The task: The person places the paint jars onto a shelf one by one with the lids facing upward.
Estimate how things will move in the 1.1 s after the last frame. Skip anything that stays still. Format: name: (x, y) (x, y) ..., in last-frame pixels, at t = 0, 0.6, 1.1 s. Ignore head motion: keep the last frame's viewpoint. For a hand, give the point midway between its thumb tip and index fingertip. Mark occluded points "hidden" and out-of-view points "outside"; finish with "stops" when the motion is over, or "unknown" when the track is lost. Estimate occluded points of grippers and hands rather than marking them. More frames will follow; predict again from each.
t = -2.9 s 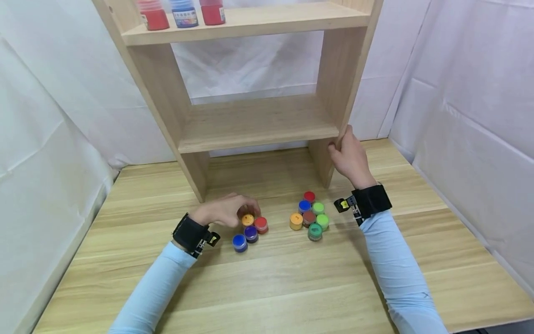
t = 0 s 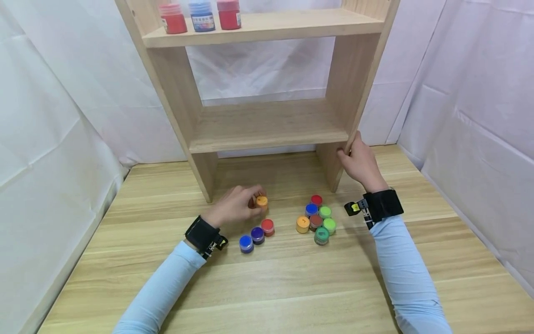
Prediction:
orange paint jar: (262, 203) (263, 191) (259, 170)
left hand: (264, 207) (265, 194) (261, 175)

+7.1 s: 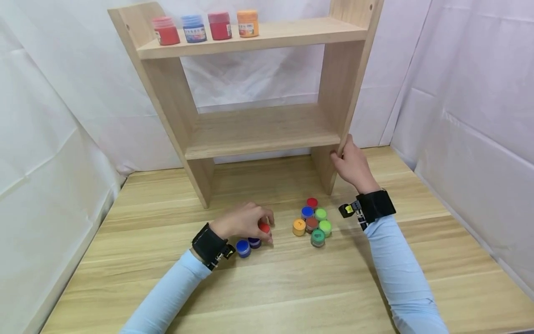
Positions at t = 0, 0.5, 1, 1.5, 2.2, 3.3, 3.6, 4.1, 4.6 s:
bright red paint jar: (264, 229) (264, 224) (258, 215) (256, 209) (258, 206) (258, 188) (257, 178) (256, 162) (262, 122)
left hand: (272, 236) (272, 231) (264, 222) (259, 213) (260, 211) (260, 191) (260, 182) (260, 165) (265, 125)

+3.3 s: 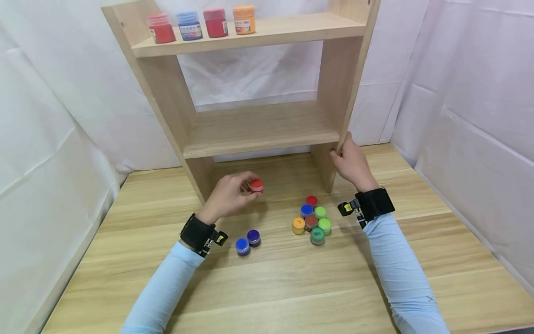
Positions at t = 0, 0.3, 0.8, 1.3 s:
bright red paint jar: (257, 186) (255, 177) (254, 161) (259, 121)
left hand: (259, 189) (258, 181) (258, 164) (262, 124)

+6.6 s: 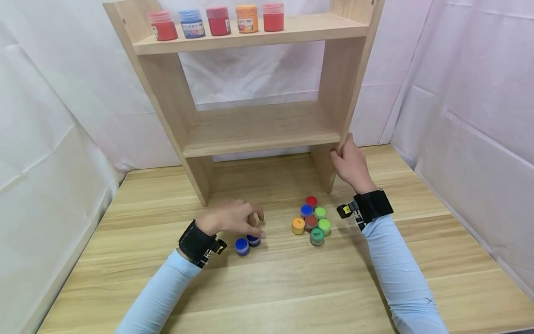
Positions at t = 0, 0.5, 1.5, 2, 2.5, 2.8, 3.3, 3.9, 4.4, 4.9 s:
purple paint jar: (254, 239) (253, 237) (249, 215) (252, 211) (255, 206) (255, 201) (260, 191) (272, 157) (284, 112) (298, 69)
left hand: (263, 230) (259, 242) (254, 220) (255, 213) (257, 210) (259, 203) (264, 193) (275, 157) (289, 109) (302, 65)

